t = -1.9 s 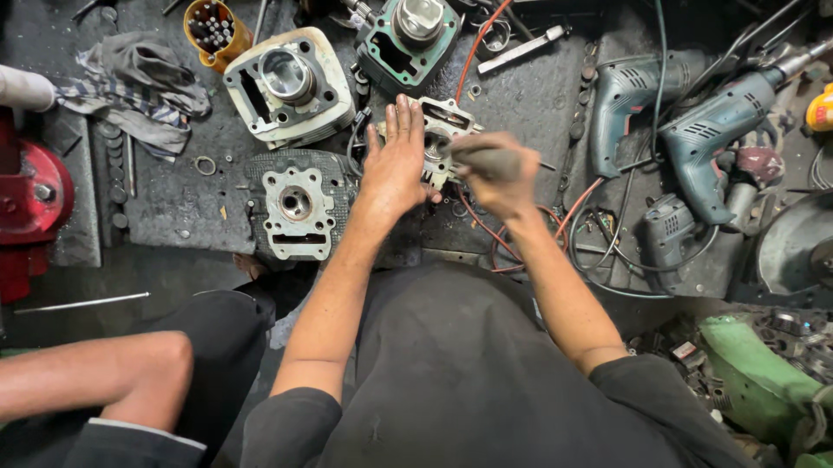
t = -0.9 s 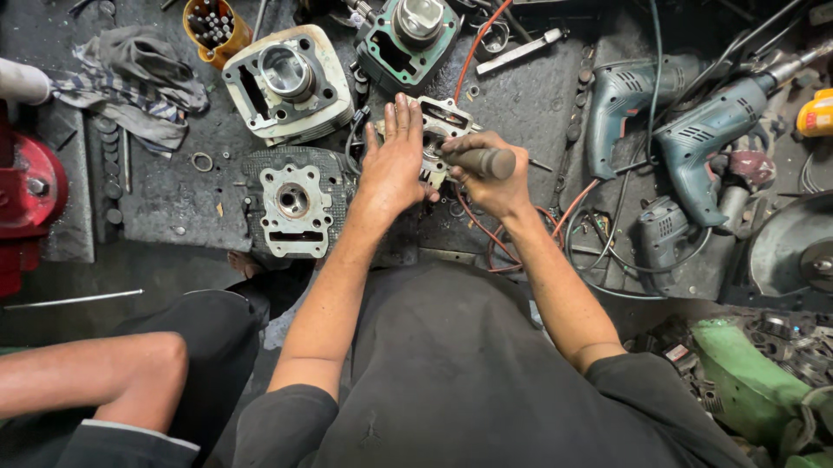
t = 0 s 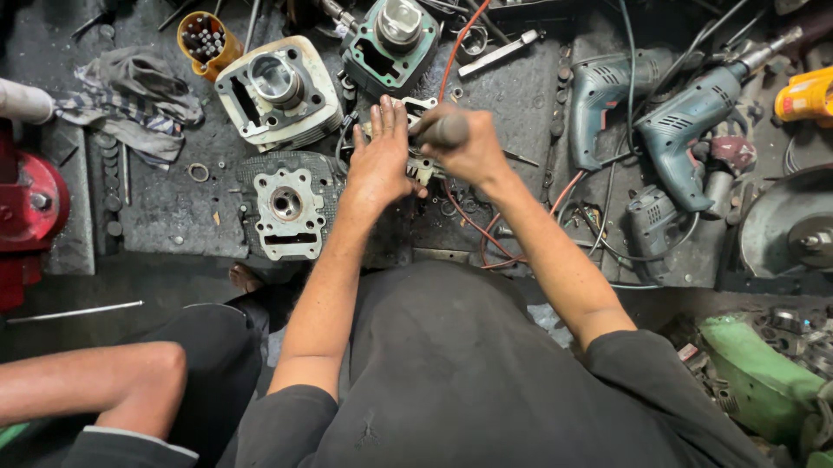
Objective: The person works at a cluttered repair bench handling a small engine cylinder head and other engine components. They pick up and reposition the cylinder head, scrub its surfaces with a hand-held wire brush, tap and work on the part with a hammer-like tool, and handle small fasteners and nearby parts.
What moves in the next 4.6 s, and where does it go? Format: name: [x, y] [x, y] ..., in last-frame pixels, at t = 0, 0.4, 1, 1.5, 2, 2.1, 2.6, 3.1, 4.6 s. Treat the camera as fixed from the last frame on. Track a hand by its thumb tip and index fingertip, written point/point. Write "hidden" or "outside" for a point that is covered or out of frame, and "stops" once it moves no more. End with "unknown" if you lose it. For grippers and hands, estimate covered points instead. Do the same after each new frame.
hand tool with cylindrical brown handle: [442, 130] [462, 142] [470, 163] [460, 173] [452, 162] [457, 156] [510, 170] [566, 220] [447, 158]
left hand: [421, 199]/[395, 102] [423, 198]/[393, 101] [429, 199]/[401, 103] [431, 197]/[403, 104] [427, 196]/[400, 102] [426, 197]/[399, 103] [431, 196]/[389, 112] [423, 120]/[397, 92] [409, 114]/[394, 98]
right hand: [425, 150]/[424, 128] [436, 154]/[444, 134] [438, 165]/[447, 145] [432, 165]/[446, 155] [430, 163]/[435, 145] [431, 160]/[436, 142] [479, 165]/[490, 146] [581, 258]/[560, 205] [435, 164]/[435, 153]

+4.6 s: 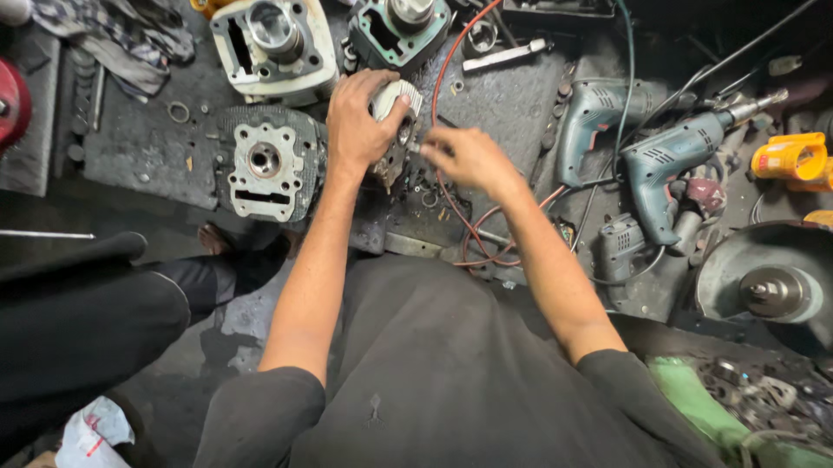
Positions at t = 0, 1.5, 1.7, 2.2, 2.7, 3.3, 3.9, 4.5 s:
hand tool with cylindrical brown handle: [436, 149] [443, 143] [438, 149] [439, 147] [440, 147] [434, 146] [431, 134] [484, 134]
left hand: [405, 96]/[393, 77] [409, 92]/[396, 77] [410, 93]/[397, 77] [412, 91]/[399, 76] [414, 85]/[401, 68] [408, 85]/[385, 71] [410, 77]/[394, 60] [403, 93]/[384, 74]
right hand: [423, 152]/[425, 142] [429, 154]/[435, 133] [426, 159]/[431, 141] [423, 157]/[430, 137] [425, 156]/[429, 132] [420, 151]/[423, 135] [424, 144]/[421, 119] [480, 154]/[490, 106]

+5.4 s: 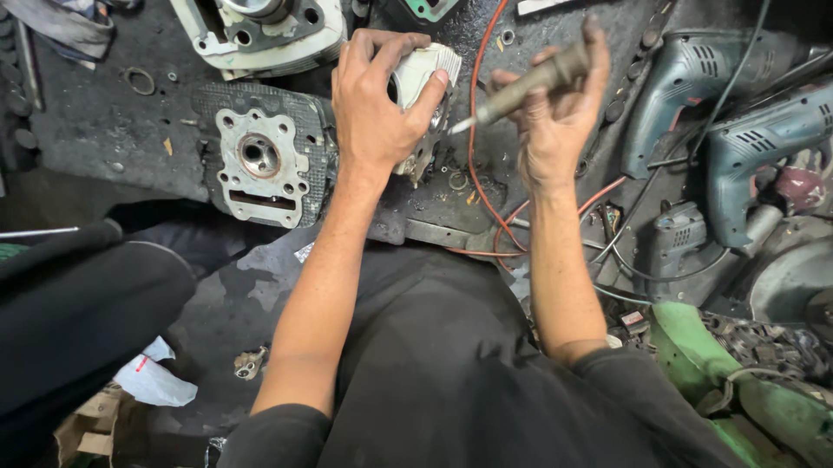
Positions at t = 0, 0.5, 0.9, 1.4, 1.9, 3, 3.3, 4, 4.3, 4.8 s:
hand tool with cylindrical brown handle: [527, 86] [514, 89] [539, 91] [520, 105] [514, 108] [493, 103] [504, 77] [480, 129] [495, 122] [502, 100]
left hand: [441, 75]/[424, 44] [439, 74]/[422, 43] [441, 72]/[422, 45] [440, 74]/[418, 45] [437, 75]/[412, 47] [441, 58]/[421, 29] [442, 54]/[422, 25] stops
right hand: [550, 86]/[610, 30] [530, 86]/[598, 47] [540, 93]/[604, 63] [531, 111]/[600, 84] [528, 110]/[600, 85] [482, 107]/[547, 70] [492, 78]/[564, 36] [457, 128]/[502, 124] [472, 126]/[528, 99] [490, 101]/[539, 83]

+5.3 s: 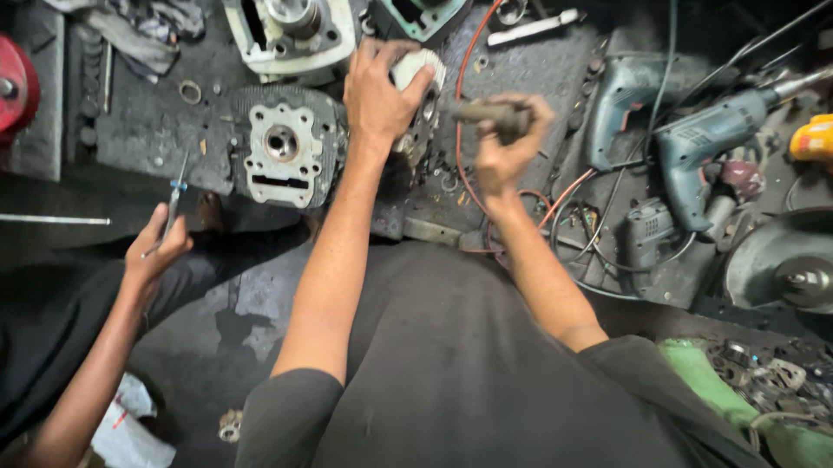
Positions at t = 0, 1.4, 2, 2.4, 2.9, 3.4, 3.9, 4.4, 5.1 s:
hand tool with cylindrical brown handle: [489, 114] [511, 53] [494, 64] [514, 56] [508, 59] [496, 59] [493, 61] [487, 64] [498, 66]
left hand: [431, 69]/[415, 49] [444, 50]/[421, 32] stops
right hand: [487, 115]/[525, 95] [498, 61]/[527, 17] [502, 65]/[534, 22] [498, 64]/[527, 25] [495, 55]/[535, 22] [498, 61]/[528, 21] [495, 63]/[526, 21] [493, 65]/[520, 23] [491, 64]/[530, 26]

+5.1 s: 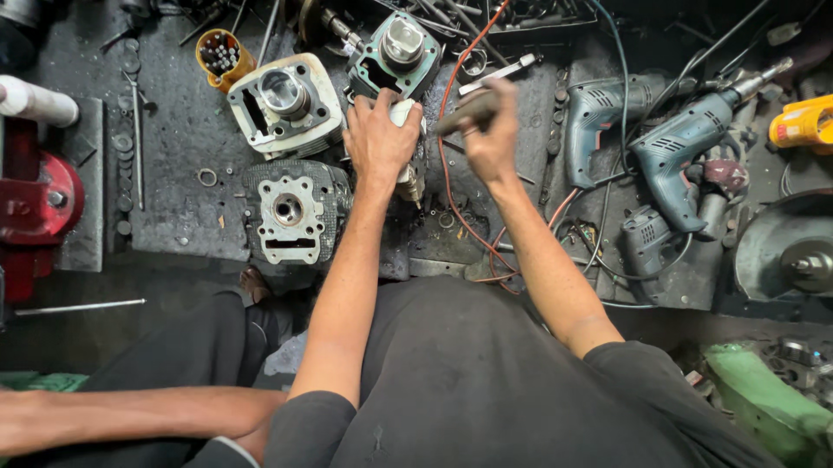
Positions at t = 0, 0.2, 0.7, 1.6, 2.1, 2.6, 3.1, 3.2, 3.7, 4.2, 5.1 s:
hand tool with cylindrical brown handle: [469, 113] [461, 111] [468, 127] [527, 122] [460, 147] [471, 128] [468, 109] [457, 127] [454, 153] [481, 149] [466, 166]
right hand: [464, 113]/[489, 77] [446, 123]/[478, 75] [446, 119]/[455, 114] [519, 104]/[517, 118] [426, 133]/[437, 141] [446, 111]/[455, 121] [440, 95]/[446, 102] [425, 102]/[435, 118] [423, 136]/[433, 141] [464, 133]/[457, 141] [443, 163]/[442, 146]

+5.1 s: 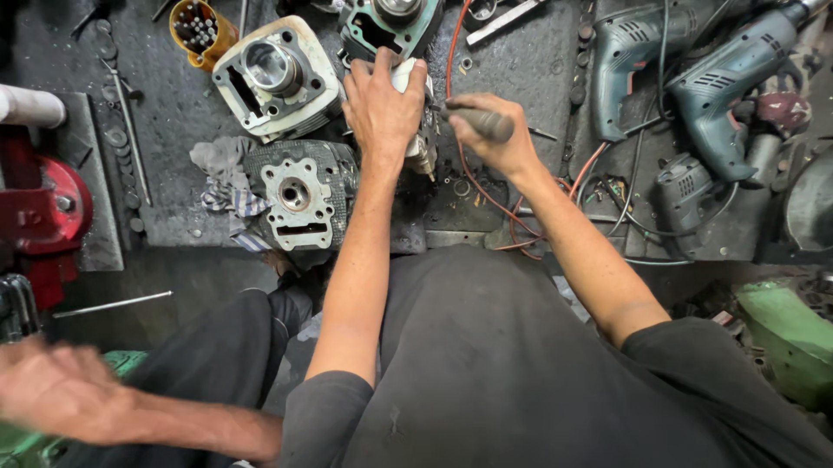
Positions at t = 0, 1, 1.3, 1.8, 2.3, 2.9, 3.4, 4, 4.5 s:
small finned silver cylinder head: [418, 114] [409, 128] [406, 121] [408, 125] [404, 125] [412, 121] [409, 117] [412, 123] [425, 124]
hand tool with cylindrical brown handle: [479, 122] outside stops
teal corded electric drill: [629, 45] [629, 45] [638, 31] [702, 141] [599, 147] [603, 56] [595, 63] stops
left hand: [421, 65]/[395, 58] [404, 80]/[383, 72] [407, 76]/[387, 68] [409, 83]/[387, 75] [403, 83]/[382, 74] [411, 87]/[391, 72] [432, 114]/[402, 74] [406, 128]/[383, 119] [402, 148]/[375, 130]
right hand: [453, 124]/[451, 105] [573, 78]/[660, 33] [574, 73]/[669, 29] [681, 237]/[741, 163] [571, 232]/[619, 177] [547, 109]/[563, 83] [444, 148]/[427, 153] [464, 156]/[443, 140] [473, 182]/[463, 153]

